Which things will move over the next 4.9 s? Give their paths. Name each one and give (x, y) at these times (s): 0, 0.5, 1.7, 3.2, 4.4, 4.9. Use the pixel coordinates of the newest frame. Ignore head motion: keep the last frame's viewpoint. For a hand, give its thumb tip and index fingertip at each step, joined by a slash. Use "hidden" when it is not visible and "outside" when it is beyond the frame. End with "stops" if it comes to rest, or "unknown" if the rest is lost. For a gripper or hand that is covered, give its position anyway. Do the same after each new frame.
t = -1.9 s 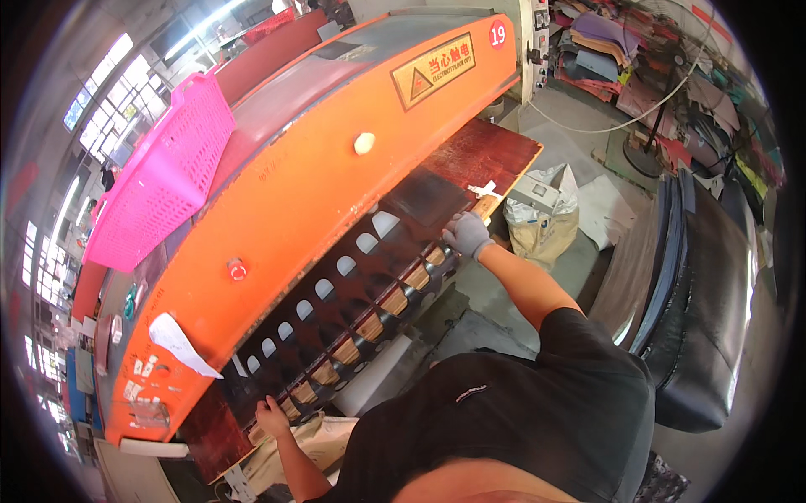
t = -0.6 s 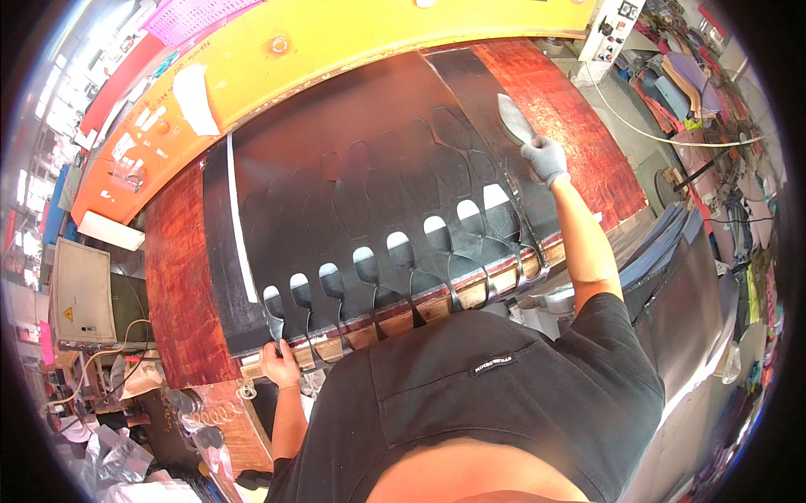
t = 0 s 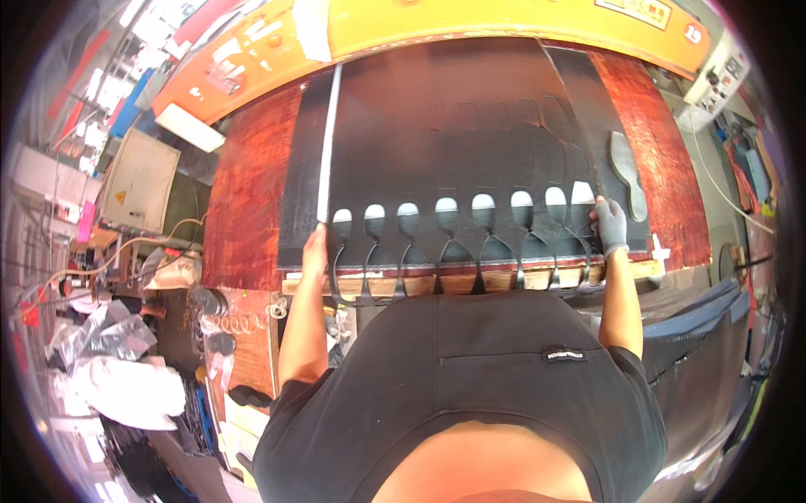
stack of black cut insoles: hidden hidden (359, 89) (433, 178) (454, 125) (492, 185)
left hand: (321, 228)/(331, 237) (334, 248)/(339, 253) (342, 232)/(351, 223) (411, 232)/(415, 240) (450, 228)/(460, 215) (489, 226)/(491, 228)
right hand: (598, 199)/(595, 207) (612, 227)/(614, 235) (374, 57)/(380, 70) (431, 216)/(416, 200) (456, 119)/(458, 113) (510, 214)/(493, 188)

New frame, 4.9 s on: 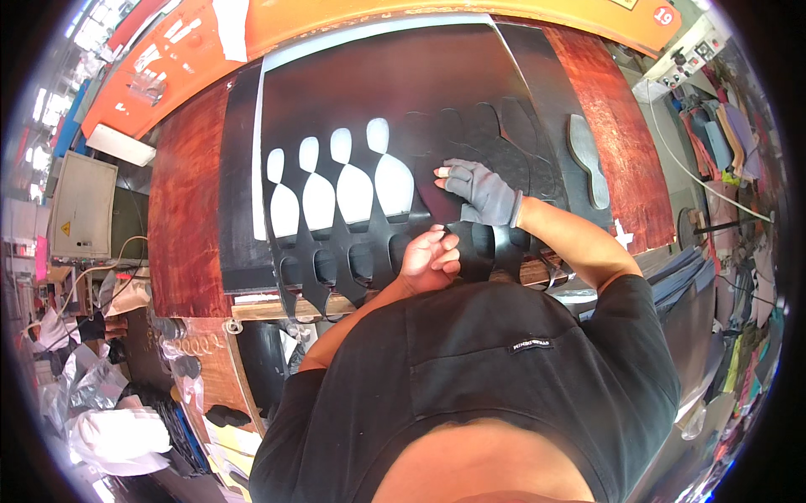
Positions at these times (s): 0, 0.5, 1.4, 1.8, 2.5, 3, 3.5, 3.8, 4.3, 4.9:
black leather sheet with cutouts: (403, 157) (405, 158) (409, 151) (412, 157) (418, 155) (419, 141) (419, 141) (408, 128) (404, 128) (395, 142)
stack of black cut insoles: (438, 182) (460, 58) (485, 163) (500, 64) (523, 155) (567, 49) (575, 119) (547, 133) (543, 141) (643, 104)
left hand: (438, 229)/(440, 232) (434, 227)/(443, 226) (480, 217)/(480, 226) (479, 215)/(489, 207) (509, 213)/(514, 215) (512, 216)/(522, 212) (493, 105)/(483, 113) (497, 104)/(479, 113) (491, 100)/(501, 103) (530, 109)/(534, 119)
right hand: (460, 212)/(439, 187) (470, 71)/(465, 56) (499, 208)/(482, 170) (515, 69)/(513, 58) (526, 196)/(512, 166) (579, 29)/(580, 31) (557, 109)/(563, 104) (521, 105)/(529, 103) (513, 103)/(521, 109) (631, 107)/(634, 96)

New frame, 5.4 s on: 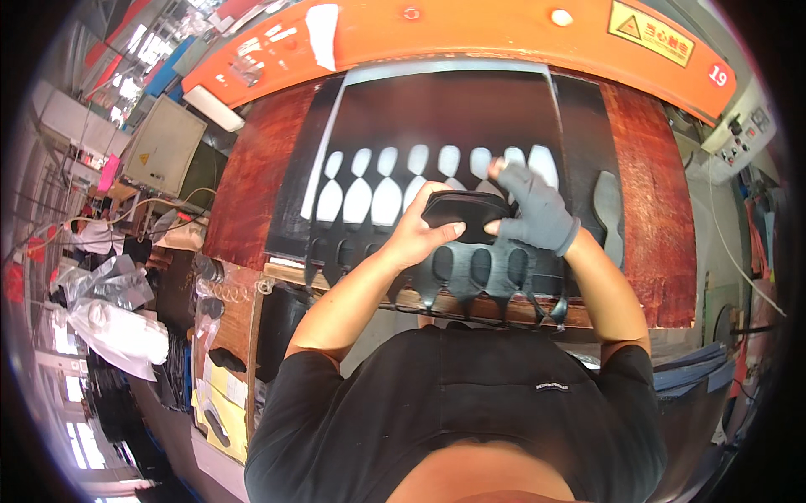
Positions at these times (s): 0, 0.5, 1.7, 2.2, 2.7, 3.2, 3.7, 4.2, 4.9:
black leather sheet with cutouts: (441, 170) (441, 170) (453, 182) (471, 184) (472, 193) (440, 201) (433, 214) (442, 210) (444, 200)
stack of black cut insoles: (463, 216) (430, 192) (263, 210) (257, 200) (253, 202) stops
left hand: (464, 228)/(456, 194) (421, 196)/(415, 167) (256, 200)/(249, 201) (261, 202)/(246, 208) (267, 212)/(248, 206) (318, 247)/(322, 257) (296, 260)/(302, 269) (311, 217)/(307, 213) (322, 194)/(325, 202)
right hand: (494, 227)/(494, 171) (452, 212)/(462, 188) (560, 233)/(578, 229) (597, 258)/(597, 262) (595, 263)/(592, 275) (583, 301)/(580, 318) (582, 324)/(575, 336) (581, 275)/(593, 271) (617, 238)/(625, 239)

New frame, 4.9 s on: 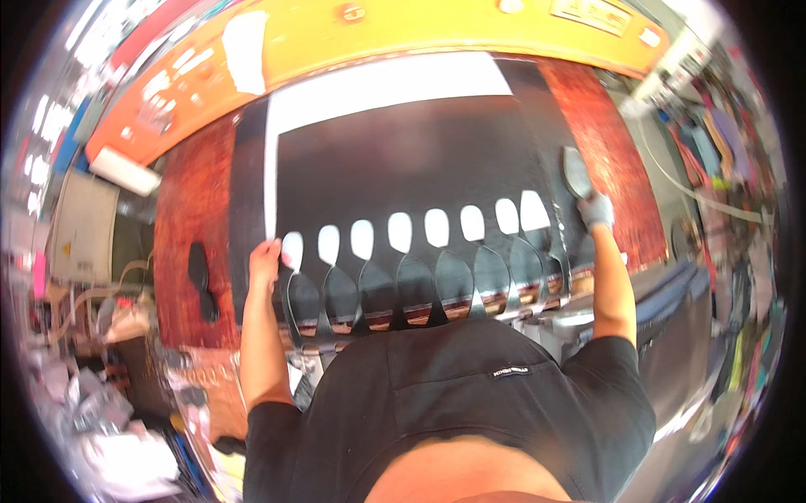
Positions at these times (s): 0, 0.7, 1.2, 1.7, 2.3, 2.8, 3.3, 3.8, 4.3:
metal insole-shaped cutting die: (579, 180) (431, 181) (257, 205) (243, 204) (224, 203) (205, 204) (205, 204) (205, 204) hidden
black leather sheet with cutouts: (413, 211) (399, 225) (391, 219) (398, 215) (398, 215) (398, 215) (397, 191) (382, 135) (405, 108)
red wooden sliding tray with cutting mat: (401, 182) (401, 182) (401, 182) (401, 182) (401, 182) (401, 182) (395, 172) (385, 122) (414, 106)
left hand: (279, 242)/(284, 250) (281, 246)/(280, 253) (294, 248)/(286, 254) (283, 159)/(281, 147) (287, 151)/(293, 142) (274, 165)/(277, 157) (291, 301)/(290, 306) (270, 189)/(268, 203) (268, 131)/(267, 145)
right hand: (583, 201)/(589, 200) (487, 177)/(474, 157) (300, 167)/(300, 167) (318, 242)/(312, 194) (313, 241)/(307, 194) (320, 237)/(320, 193) (554, 253)/(566, 245) (504, 140)/(514, 132) (499, 64)/(501, 68)

